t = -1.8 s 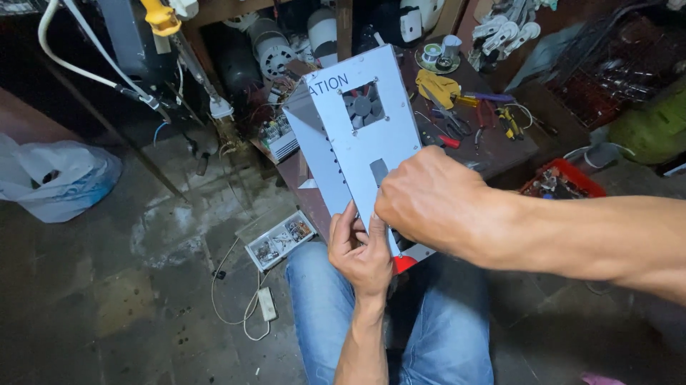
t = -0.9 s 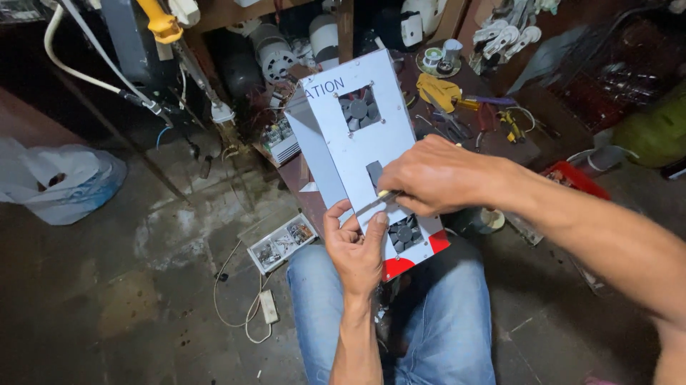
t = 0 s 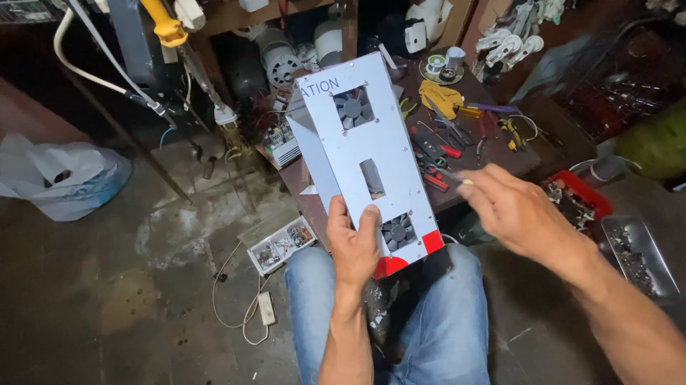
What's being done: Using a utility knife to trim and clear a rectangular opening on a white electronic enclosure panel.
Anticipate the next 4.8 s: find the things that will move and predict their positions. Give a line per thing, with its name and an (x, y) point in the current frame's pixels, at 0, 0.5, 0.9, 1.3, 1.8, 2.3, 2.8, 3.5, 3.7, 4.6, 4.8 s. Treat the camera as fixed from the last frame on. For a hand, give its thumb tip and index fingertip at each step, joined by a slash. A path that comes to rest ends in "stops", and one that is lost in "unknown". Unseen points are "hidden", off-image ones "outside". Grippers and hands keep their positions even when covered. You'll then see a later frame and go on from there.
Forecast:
white enclosure with two fans: (364, 165) (359, 163) (361, 161) (365, 157) (368, 155) (369, 157) stops
yellow utility knife: (463, 182) (443, 169) (441, 150) (444, 143) (444, 134) (450, 143) (457, 119) (462, 137) (462, 149) (410, 147) (414, 162)
left hand: (369, 206)/(366, 203) (382, 196)/(370, 186) (382, 191)/(375, 191) (386, 189)/(379, 186) (391, 189)/(384, 189) (392, 191)/(382, 187) (398, 196)/(388, 193) (398, 200)/(389, 202) (402, 198)/(392, 200) (396, 197)/(384, 198) (393, 195)/(389, 204)
right hand: (465, 195)/(457, 176) (412, 168)/(395, 152) (392, 165)/(396, 156) (394, 158)/(398, 153) (394, 151)/(400, 147) (399, 167)/(413, 163) (412, 146)/(424, 147) (412, 153)/(412, 151) (418, 156)/(422, 155) (408, 150)/(401, 145) (425, 168)/(417, 159)

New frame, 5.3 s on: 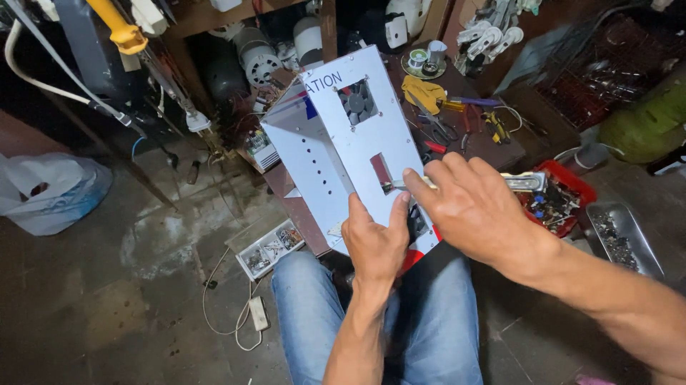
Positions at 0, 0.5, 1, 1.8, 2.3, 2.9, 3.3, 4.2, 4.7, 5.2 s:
white enclosure with two fans: (359, 160) (359, 158) (360, 159) (368, 151) (370, 146) (373, 142) (369, 142) (372, 143) (379, 145) (384, 145)
yellow utility knife: (469, 185) (467, 176) (463, 176) (475, 175) (477, 164) (476, 152) (471, 147) (474, 140) (482, 114) (487, 140)
left hand: (397, 193)/(382, 199) (395, 192)/(379, 199) (398, 193)/(381, 201) (410, 183)/(397, 206) (414, 174)/(406, 198) (416, 172)/(407, 193) (410, 171)/(405, 190) (413, 170)/(404, 186) (419, 172)/(411, 189) (427, 174)/(421, 188)
right hand: (427, 190)/(412, 182) (424, 190)/(419, 174) (434, 200)/(417, 180) (437, 181)/(428, 167) (435, 167)/(428, 156) (435, 156)/(428, 147) (429, 156)/(424, 147) (434, 155)/(428, 148) (442, 130)/(437, 125) (451, 151)/(446, 150)

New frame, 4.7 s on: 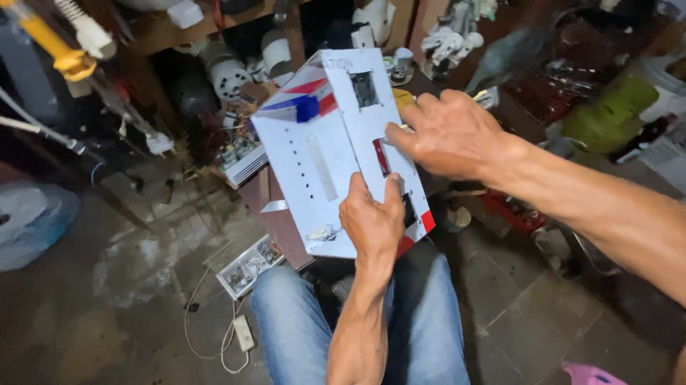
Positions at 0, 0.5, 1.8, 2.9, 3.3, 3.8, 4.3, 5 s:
yellow utility knife: (442, 118) (449, 141) (435, 133) (439, 130) (388, 156) (396, 161) (409, 164) (405, 171)
left hand: (388, 177)/(380, 193) (395, 178)/(390, 192) (386, 178)/(381, 190) (382, 181)/(373, 191) (360, 182)/(372, 200) (369, 184)/(381, 202) (389, 182)/(394, 198) (378, 185)/(384, 205)
right hand: (406, 134)/(401, 129) (416, 154)/(412, 153) (405, 145)/(406, 142) (409, 147)/(413, 151) (406, 159)/(413, 163) (412, 169)/(411, 156) (426, 183)/(425, 158) (419, 176)/(427, 189)

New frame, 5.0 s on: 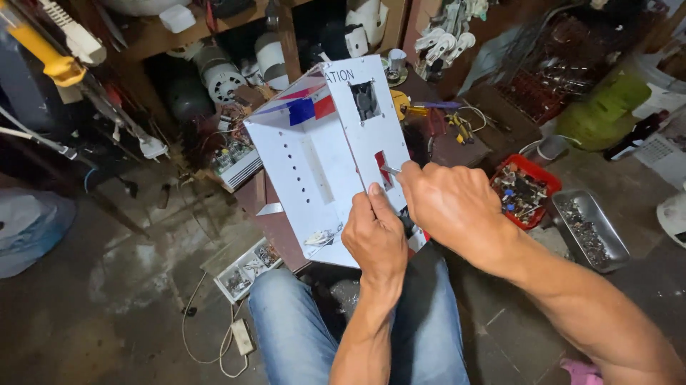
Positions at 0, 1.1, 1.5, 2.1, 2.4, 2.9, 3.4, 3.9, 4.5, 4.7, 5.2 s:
white enclosure with two fans: (343, 160) (343, 167) (338, 174) (323, 181) (316, 189) (323, 202) (324, 209) stops
yellow utility knife: (399, 174) (405, 186) (408, 182) (388, 193) (376, 205) (364, 235) (370, 256) (375, 235) (376, 236) (366, 238) hidden
left hand: (372, 189)/(379, 208) (362, 200)/(373, 215) (341, 198)/(360, 193) (324, 213)/(339, 213) (315, 228)/(325, 241) (324, 259)/(331, 275) (324, 259)/(341, 280) (322, 260)/(335, 281) (324, 255)/(317, 253) (323, 257)/(331, 270) (320, 262)/(332, 276)
right hand: (413, 179)/(421, 191) (415, 188)/(418, 192) (383, 193)/(398, 165) (365, 199)/(379, 180) (368, 210)/(367, 194) (383, 234)/(388, 233) (370, 243)/(400, 257) (386, 229)/(387, 243) (383, 248)/(378, 239) (378, 241)/(395, 244) (370, 234)/(370, 244)

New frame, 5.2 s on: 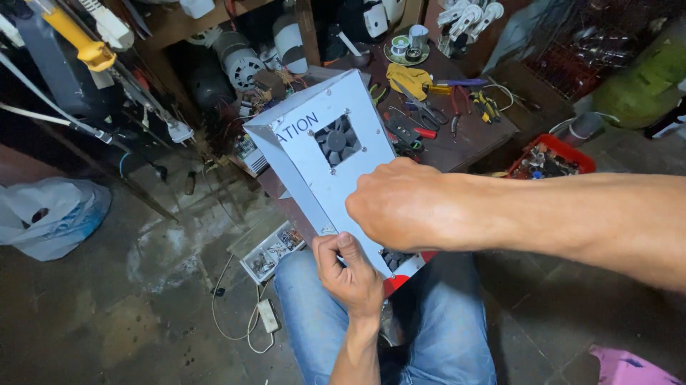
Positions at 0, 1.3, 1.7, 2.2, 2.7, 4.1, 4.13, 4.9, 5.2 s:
white enclosure with two fans: (343, 185) (332, 176) (324, 167) (320, 160) stops
yellow utility knife: hidden (423, 210) (420, 182) (398, 183) stops
left hand: (341, 238)/(353, 253) (322, 216)/(334, 201) (313, 201)/(320, 191) (306, 175)/(317, 161) (308, 172)/(316, 158) (311, 168)/(313, 152) (311, 168)/(314, 152) (320, 157)/(315, 156) (322, 144)/(319, 149)
right hand: (390, 211)/(391, 221) (405, 212)/(402, 219) (383, 206)/(397, 155) (360, 202)/(379, 149) (365, 198)/(383, 151) (362, 194)/(383, 149) (362, 194)/(382, 149) (358, 196)/(379, 151) (359, 197)/(378, 154)

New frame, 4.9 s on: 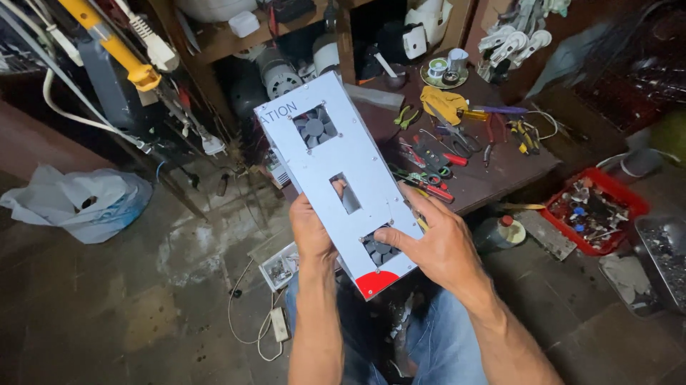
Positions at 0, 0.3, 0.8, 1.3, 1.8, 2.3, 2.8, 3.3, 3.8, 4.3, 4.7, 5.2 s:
white enclosure with two fans: (341, 185) (341, 185) (345, 190) (338, 182) (340, 182) (339, 175) (338, 178) (335, 190) (329, 202) (337, 204) (336, 200) (356, 185)
yellow utility knife: (420, 221) (420, 222) (420, 227) (411, 222) (411, 222) (455, 191) (445, 141) (449, 184) (400, 227) (386, 247) (378, 249) (462, 218)
black connector plate: (433, 156) (433, 156) (433, 156) (433, 156) (433, 156) (433, 156) (430, 143) (418, 171) (355, 205) (355, 217) (355, 215) (421, 184)
left hand: (340, 184)/(336, 182) (343, 172)/(340, 176) (338, 178)/(333, 189) (292, 201)/(290, 200) (268, 257)/(252, 264) (328, 204)/(323, 199) (324, 207)/(323, 199) (309, 228)/(326, 222) (317, 247)/(334, 234) (325, 253)/(341, 238) (329, 252)/(341, 232) (397, 232)/(404, 219)
right hand: (374, 230)/(400, 183) (375, 230)/(400, 186) (378, 235)/(408, 195) (370, 226)/(400, 187) (374, 232)/(400, 184) (433, 183)/(438, 182) (422, 159)/(438, 160) (425, 182)/(409, 177) (353, 230)/(369, 204) (344, 238)/(370, 206) (343, 236)/(369, 208) (418, 208)/(434, 189)

